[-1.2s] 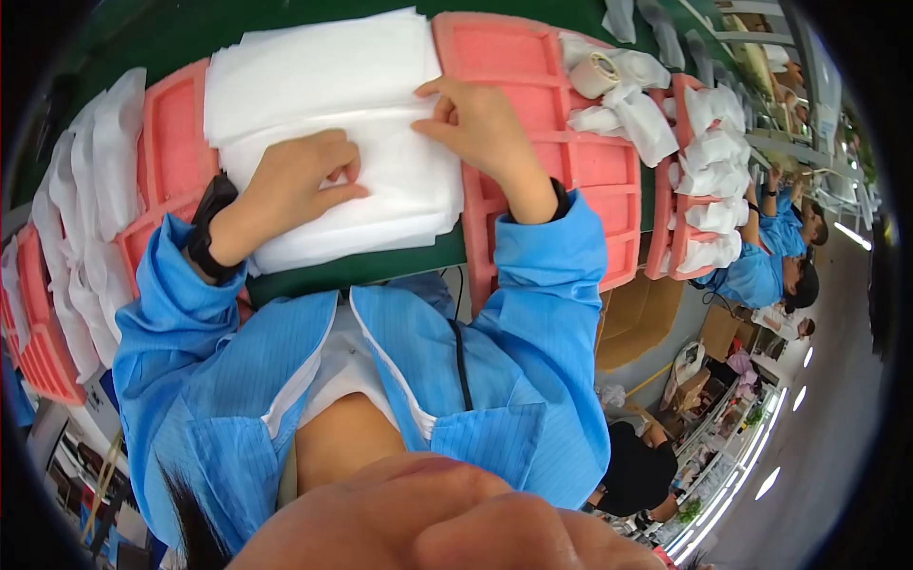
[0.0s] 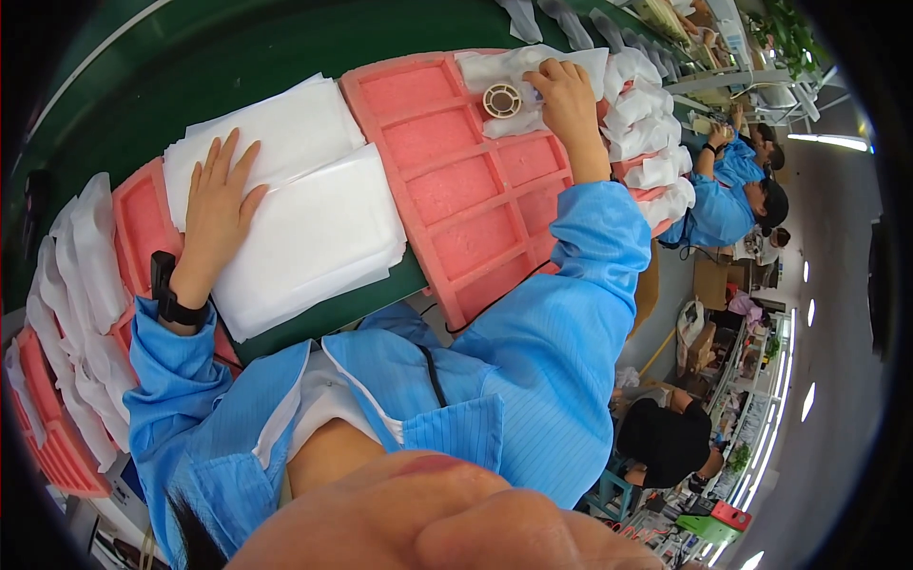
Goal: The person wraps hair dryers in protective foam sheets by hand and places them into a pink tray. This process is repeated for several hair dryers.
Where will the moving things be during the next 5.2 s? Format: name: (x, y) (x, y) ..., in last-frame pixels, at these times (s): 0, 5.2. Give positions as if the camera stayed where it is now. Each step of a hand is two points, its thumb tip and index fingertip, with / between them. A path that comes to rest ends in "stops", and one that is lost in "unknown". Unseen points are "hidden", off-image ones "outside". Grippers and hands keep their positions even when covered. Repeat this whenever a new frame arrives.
right hand: (548, 92)/(526, 74) (502, 103)/(509, 53)

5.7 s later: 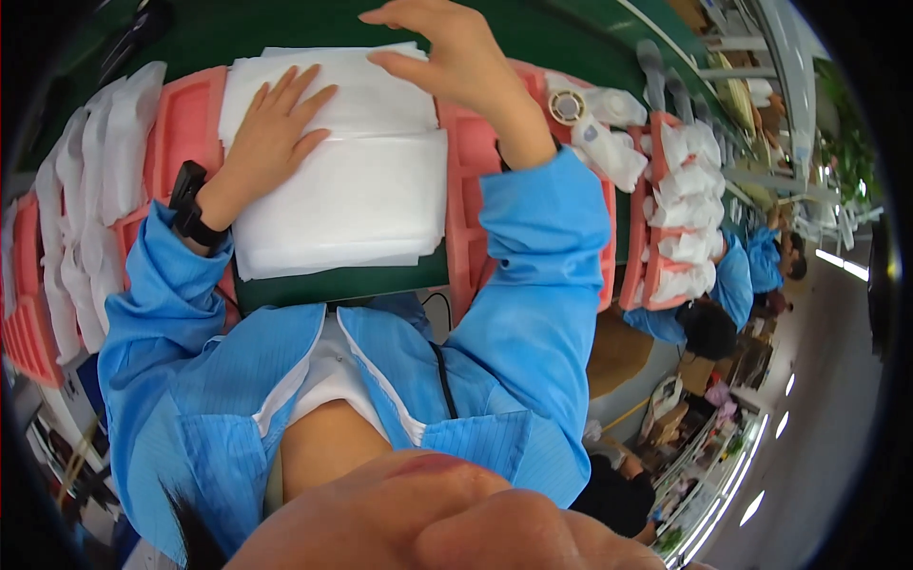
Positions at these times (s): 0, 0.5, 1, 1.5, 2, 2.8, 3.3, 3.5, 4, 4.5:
dark gray and purple hair dryer: (140, 31) (140, 31) (153, 17) (164, 11) outside outside outside outside outside outside
white foam sleeve: hidden hidden hidden hidden hidden (319, 96) (364, 95) (346, 72) outside outside
left hand: (318, 130)/(328, 88) (315, 145)/(326, 92) (168, 25)/(147, 12) (179, 21)/(160, 11) (370, 4)/outside (396, 112)/(389, 99) (384, 85)/(375, 78) (363, 51)/(353, 48) outside (355, 18)/outside
right hand: (389, 54)/(375, 12) (359, 12)/(352, 0) (358, 12)/(349, 2) (332, 23)/(328, 4) (341, 12)/outside outside outside (521, 3)/outside (374, 33)/outside (397, 5)/outside

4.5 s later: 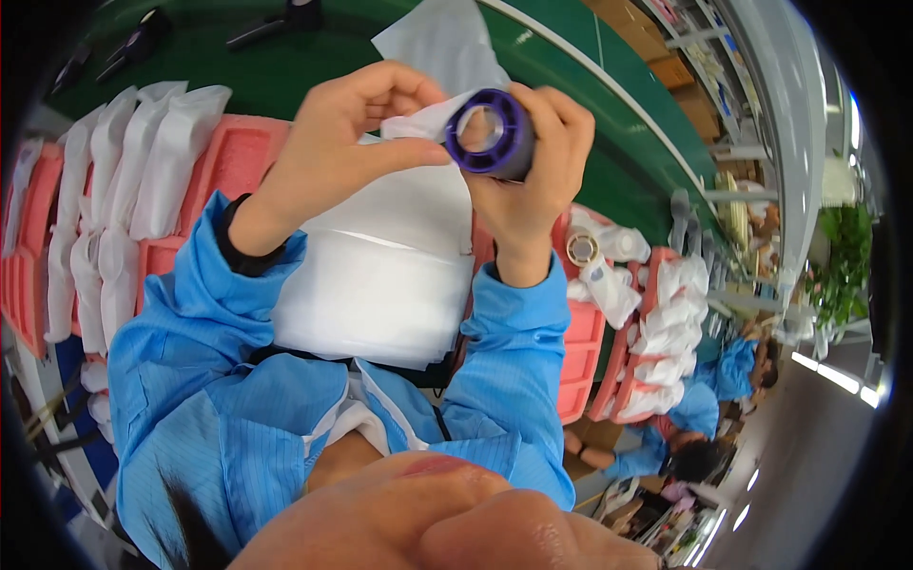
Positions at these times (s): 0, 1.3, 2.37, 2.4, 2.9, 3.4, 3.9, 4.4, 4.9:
dark gray and purple hair dryer: (488, 133) (474, 104) (446, 93) (444, 93) (483, 88) (512, 87) stops
dark gray and purple hair dryer: (285, 20) (285, 20) (285, 20) (285, 20) (285, 20) (285, 20) (348, 24) (585, 160) (420, 109)
white foam sleeve: (442, 60) (457, 94) (455, 90) (454, 90) (483, 85) (512, 87) stops
white foam sleeve: hidden hidden hidden hidden hidden (363, 162) (363, 162) (420, 173) (421, 83)
left hand: (439, 148)/(443, 108) (444, 182)/(472, 142) (432, 133)/(408, 111) (427, 130)/(404, 108) (441, 166)/(429, 146) (441, 212)/(440, 195) (444, 216)/(443, 201) (441, 158)/(434, 150) (406, 69)/(418, 70)
right hand: (472, 133)/(512, 92) (442, 130)/(504, 69) (444, 131)/(458, 102) (440, 132)/(456, 103) (479, 126)/(499, 107) (369, 49)/(400, 6) (401, 54)/(418, 17) (595, 190)/(624, 140) (438, 143)/(453, 77)

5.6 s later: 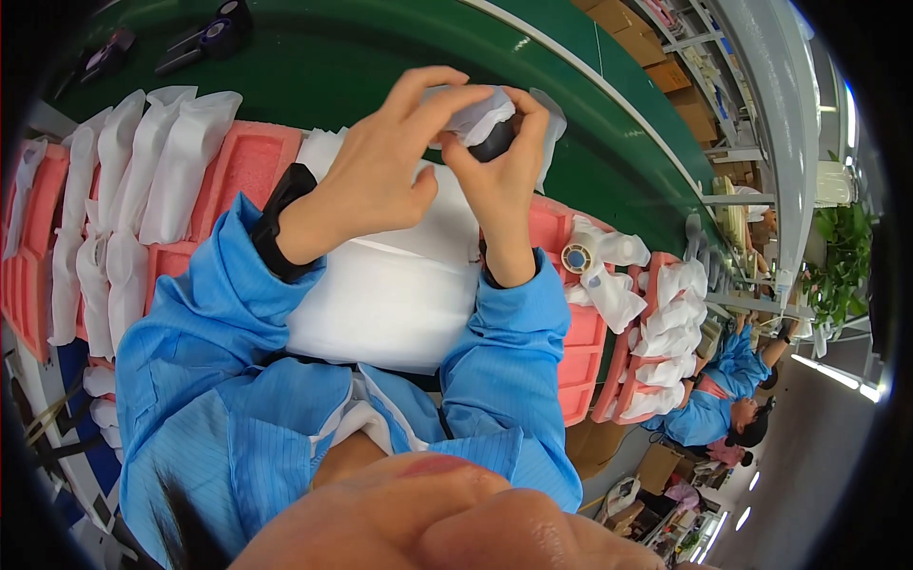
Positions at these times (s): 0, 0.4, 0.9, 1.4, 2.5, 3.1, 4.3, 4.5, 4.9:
dark gray and purple hair dryer: (485, 125) (438, 138) (461, 102) (493, 79) (559, 136) stops
dark gray and purple hair dryer: (205, 43) (205, 43) (205, 43) (205, 43) (262, 36) (578, 189) (443, 139) (465, 133) (468, 125)
white foam sleeve: (478, 114) (461, 118) (472, 100) (495, 76) (559, 136) stops
white foam sleeve: hidden hidden hidden (408, 207) (408, 207) (422, 184) (433, 82) (440, 88) (467, 121)
left hand: (444, 157)/(475, 114) (436, 174)/(470, 101) (445, 140)/(432, 116) (439, 142)/(434, 126) (469, 213)/(471, 205) (457, 165)/(447, 160) (433, 117)/(438, 108) (444, 152)/(454, 137) (438, 146)/(478, 117)
right hand: (447, 137)/(500, 88) (430, 169)/(458, 95) (448, 140)/(461, 106) (480, 132)/(504, 109) (282, 49)/(313, 5) (595, 219)/(632, 163) (438, 158)/(460, 96) (439, 154)/(483, 92) (438, 149)/(504, 93)

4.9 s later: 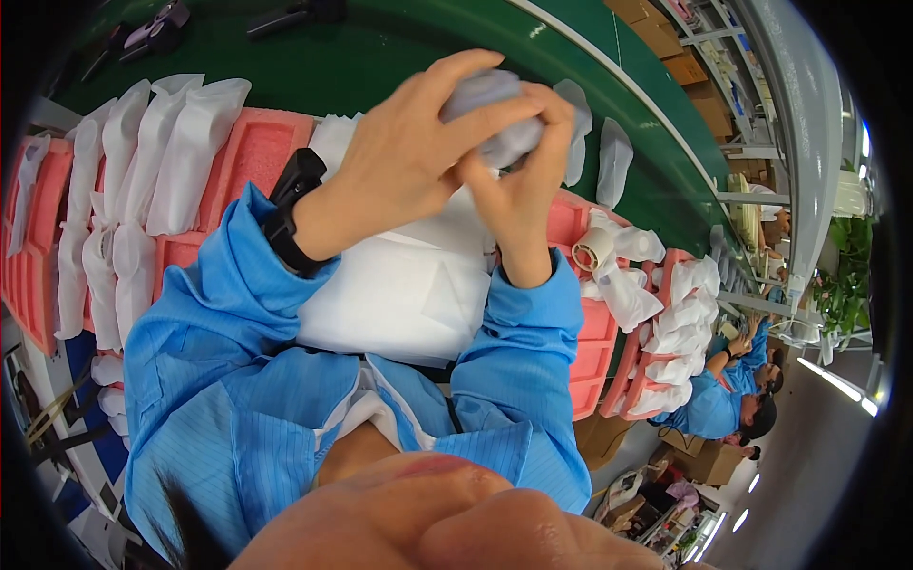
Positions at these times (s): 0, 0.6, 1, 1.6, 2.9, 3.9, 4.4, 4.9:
dark gray and purple hair dryer: (492, 117) (482, 96) (456, 115) (567, 140) stops
dark gray and purple hair dryer: (305, 14) (305, 14) (305, 14) (305, 14) (592, 191) (509, 125) (456, 119) (498, 84)
white foam sleeve: (489, 111) (485, 92) (456, 115) (567, 140) stops
white foam sleeve: hidden hidden (403, 189) (403, 189) (460, 168) (493, 108) (469, 97) (501, 81)
left hand: (459, 135)/(501, 107) (476, 130)/(468, 85) (422, 78)/(408, 52) (476, 216)/(476, 195) (474, 148)/(465, 147) (464, 167)/(510, 142) (462, 158)/(486, 91) (458, 111)/(446, 87)
right hand: (458, 138)/(528, 84) (477, 136)/(502, 97) (469, 159)/(467, 135) (408, 50)/(434, 3) (589, 205)/(624, 153) (474, 132)/(534, 68) (443, 157)/(476, 89) (466, 135)/(490, 100)

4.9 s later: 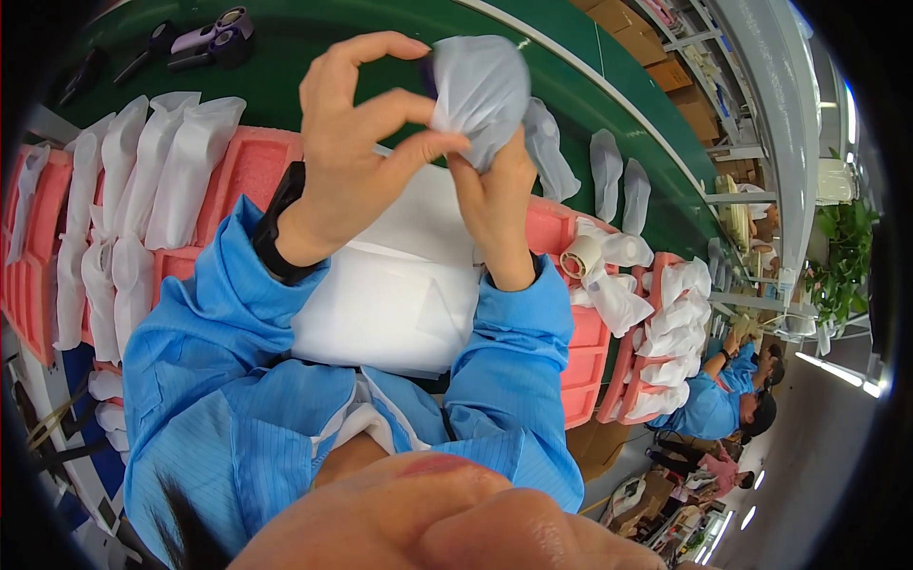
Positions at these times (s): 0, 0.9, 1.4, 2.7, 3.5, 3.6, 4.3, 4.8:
dark gray and purple hair dryer: (218, 51) (218, 51) (243, 51) (489, 151) (464, 141) (455, 140) (476, 117) (415, 150)
white foam sleeve: (421, 221) (421, 221) hidden (448, 113) (464, 137) (454, 125) (489, 112) (415, 142)
left hand: (440, 127)/(428, 105) (466, 240)/(462, 211) (481, 238)/(475, 211) (441, 100)/(444, 104) (454, 150)/(483, 104) (454, 154)/(484, 103) (458, 160)/(442, 107) (402, 74)/(383, 61)
right hand: (449, 150)/(471, 115) (376, 104)/(374, 65) (246, 66)/(279, 29) (470, 174)/(506, 113) (440, 170)/(503, 97) (441, 173)/(498, 96) (451, 150)/(474, 128) (441, 182)/(439, 152)

